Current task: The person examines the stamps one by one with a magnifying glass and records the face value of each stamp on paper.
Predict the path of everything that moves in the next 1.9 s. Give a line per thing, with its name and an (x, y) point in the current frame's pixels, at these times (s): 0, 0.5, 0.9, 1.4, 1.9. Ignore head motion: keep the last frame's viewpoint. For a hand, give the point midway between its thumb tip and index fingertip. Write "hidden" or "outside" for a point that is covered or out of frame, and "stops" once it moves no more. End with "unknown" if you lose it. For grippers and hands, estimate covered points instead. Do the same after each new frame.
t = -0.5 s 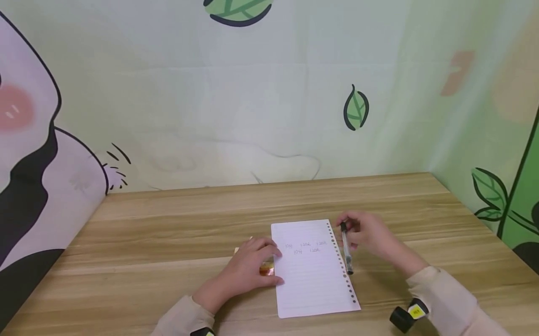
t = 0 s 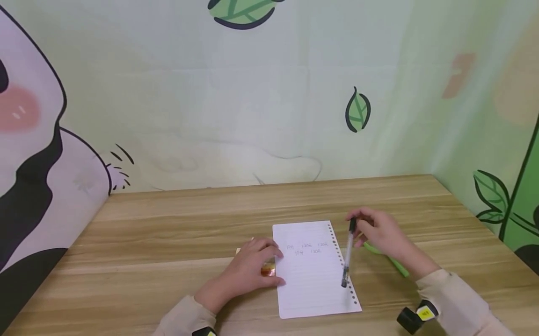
black and clear pen: (349, 251) (353, 254) (361, 257) (358, 270) (357, 274)
right hand: (342, 217) (340, 214) (340, 213) (336, 234) (333, 241)

